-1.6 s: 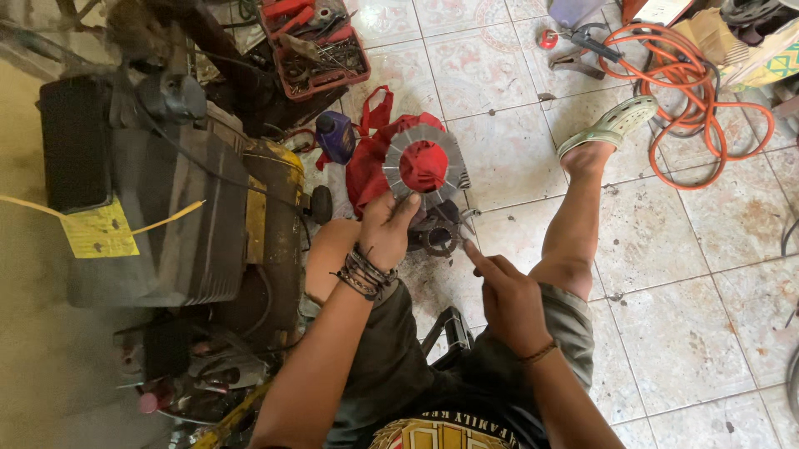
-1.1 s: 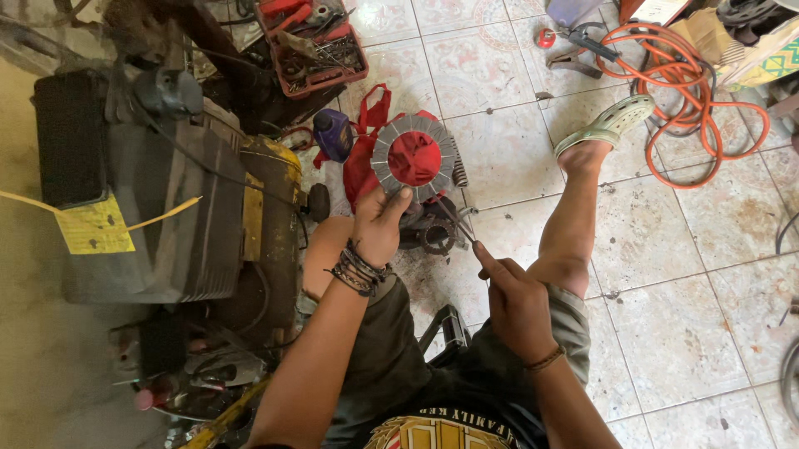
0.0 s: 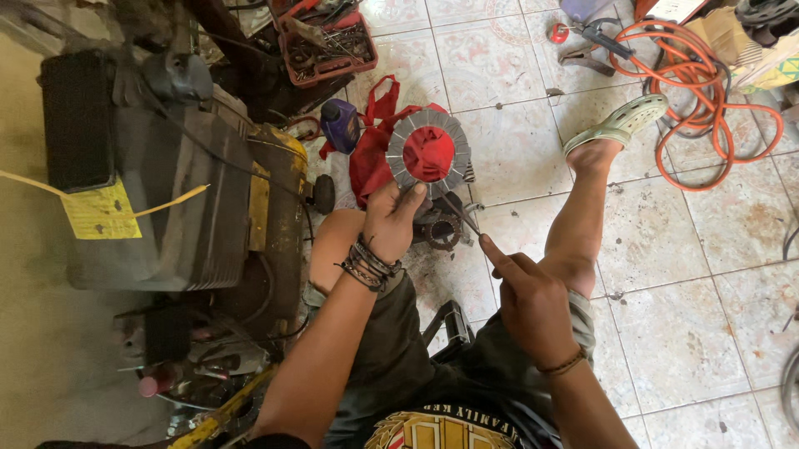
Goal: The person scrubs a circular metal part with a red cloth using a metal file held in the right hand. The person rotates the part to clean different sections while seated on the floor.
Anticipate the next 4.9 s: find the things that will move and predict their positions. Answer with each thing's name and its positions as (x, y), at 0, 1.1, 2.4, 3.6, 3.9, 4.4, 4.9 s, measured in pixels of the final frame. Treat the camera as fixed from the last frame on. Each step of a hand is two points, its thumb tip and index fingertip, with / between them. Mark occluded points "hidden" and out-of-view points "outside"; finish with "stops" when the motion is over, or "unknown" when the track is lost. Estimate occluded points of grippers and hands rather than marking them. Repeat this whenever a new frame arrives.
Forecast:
grey segmented clutch plate ring: (428, 153) (431, 156) (423, 154) (431, 158) (422, 147) (436, 165) (402, 155)
thin hacksaw blade file: (468, 221) (466, 221) (475, 218) (463, 221) (526, 181) (484, 117) (465, 206)
left hand: (418, 188)/(422, 204) (421, 188)/(425, 210) (415, 187)/(387, 212) (415, 193)/(419, 210) (427, 183)/(434, 195) (453, 195)/(453, 186) (424, 183)/(428, 177)
right hand: (513, 274)/(482, 240) (513, 275)/(480, 238) (523, 276)/(495, 239) (511, 275)/(478, 238) (521, 241)/(537, 196) (471, 178)/(497, 130) (480, 250)/(475, 215)

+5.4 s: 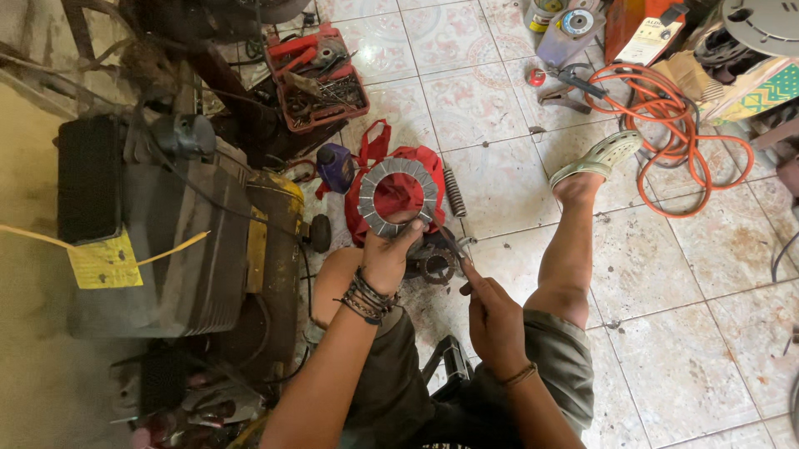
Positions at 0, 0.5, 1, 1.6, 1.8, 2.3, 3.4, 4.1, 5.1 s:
thin hacksaw blade file: (454, 247) (450, 249) (453, 252) (453, 254) (452, 253) (452, 250) (449, 251) (448, 247) (479, 266)
left hand: (418, 223)/(423, 218) (398, 234)/(402, 234) (400, 235)/(411, 219) (415, 223)/(389, 249) (416, 224)/(390, 248) (408, 232)/(403, 224) (404, 230)/(401, 229) (413, 234)/(411, 246) (417, 232)/(419, 224)
right hand: (478, 295)/(465, 262) (470, 292)/(457, 260) (482, 302)/(467, 271) (480, 302)/(465, 271) (484, 303)/(466, 269) (478, 298)/(463, 267) (473, 294)/(455, 260) (471, 283)/(452, 253) (493, 308)/(490, 274)

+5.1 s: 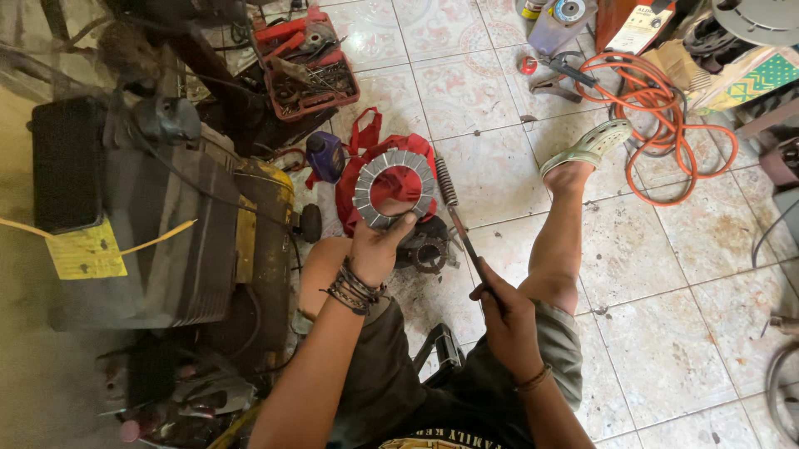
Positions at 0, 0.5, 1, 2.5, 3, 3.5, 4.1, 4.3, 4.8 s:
grey segmented clutch plate ring: (395, 190) (412, 205) (401, 194) (422, 213) (402, 197) (374, 182) (373, 182) (387, 185) (406, 191)
thin hacksaw blade file: (472, 253) (462, 240) (466, 247) (468, 260) (484, 253) (434, 238) (435, 235) (437, 233) (488, 228)
left hand: (410, 219)/(412, 211) (423, 218)/(418, 204) (415, 224)/(416, 219) (427, 239)/(432, 239) (414, 227)/(420, 222) (394, 207)/(399, 201) (393, 208)/(395, 211) (394, 218)/(395, 221) (418, 219)/(418, 213)
right hand: (486, 295)/(483, 261) (496, 281)/(479, 255) (502, 289)/(482, 259) (517, 299)/(485, 272) (513, 297)/(499, 266) (467, 291)/(449, 253) (465, 287)/(446, 248) (462, 278)/(444, 240) (486, 277)/(496, 237)

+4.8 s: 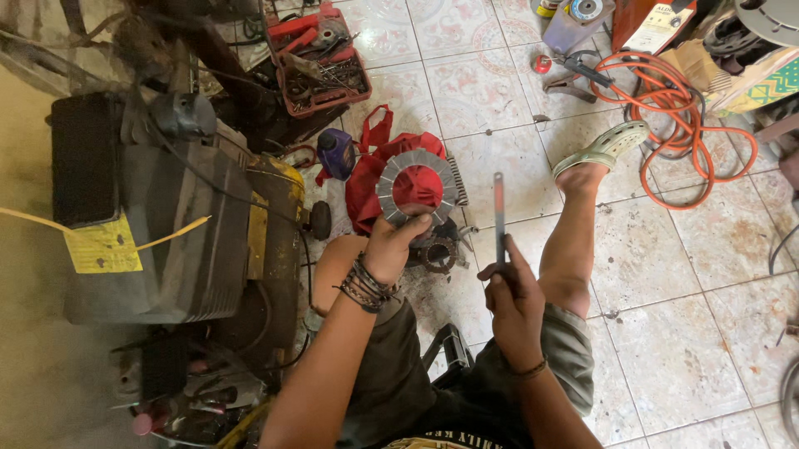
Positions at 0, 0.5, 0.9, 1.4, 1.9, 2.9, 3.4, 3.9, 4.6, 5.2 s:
grey segmented clutch plate ring: (417, 190) (473, 221) (456, 197) (446, 190) (434, 180) (436, 181) (436, 181) (440, 186) (417, 171) (407, 167)
thin hacksaw blade file: (501, 228) (522, 234) (521, 226) (486, 240) (468, 244) (467, 256) (464, 255) (462, 254) (474, 236) (468, 239)
left hand: (428, 218)/(428, 212) (457, 233)/(463, 246) (438, 219)/(447, 230) (430, 216)/(431, 226) (418, 207)/(420, 230) (420, 210)/(422, 228) (422, 207)/(424, 224) (425, 211)/(418, 238) (415, 201)/(418, 210) (407, 199)/(418, 213)
right hand: (497, 277)/(509, 237) (503, 244)/(498, 252) (511, 254)/(492, 239) (495, 277)/(481, 255) (493, 271)/(464, 266) (491, 280)/(465, 283) (486, 277)/(462, 279) (480, 272)/(458, 276) (485, 282)/(468, 261) (473, 290)/(465, 265)

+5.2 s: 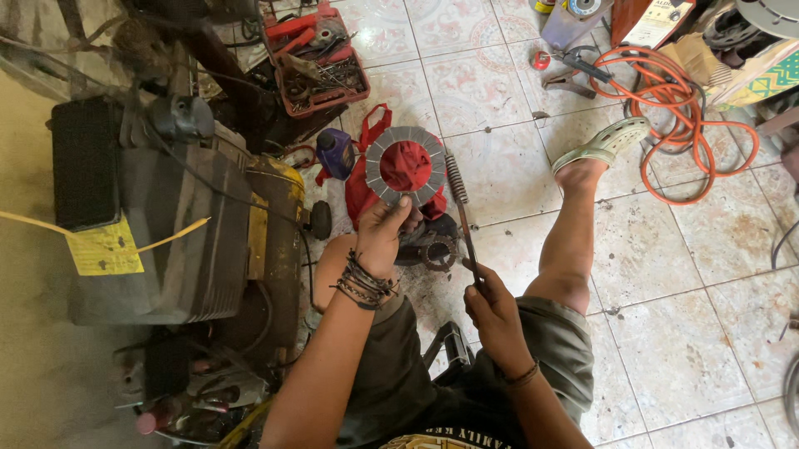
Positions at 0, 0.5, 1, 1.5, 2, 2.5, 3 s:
grey segmented clutch plate ring: (406, 166) (430, 181) (477, 210) (470, 210) (456, 199) (444, 190) (444, 189)
thin hacksaw blade file: (467, 237) (487, 246) (516, 233) (510, 228) (483, 233) (460, 254) (452, 245)
left hand: (406, 198)/(417, 212) (422, 209)/(428, 226) (466, 228)/(456, 243) (461, 239)/(465, 238) (444, 230)/(446, 233) (439, 221)/(440, 230) (442, 215)/(440, 229)
right hand: (472, 288)/(464, 263) (476, 285)/(470, 262) (492, 242)/(490, 252) (482, 244)/(479, 256) (488, 268)/(474, 244) (480, 296)/(478, 251) (475, 298)/(464, 259)

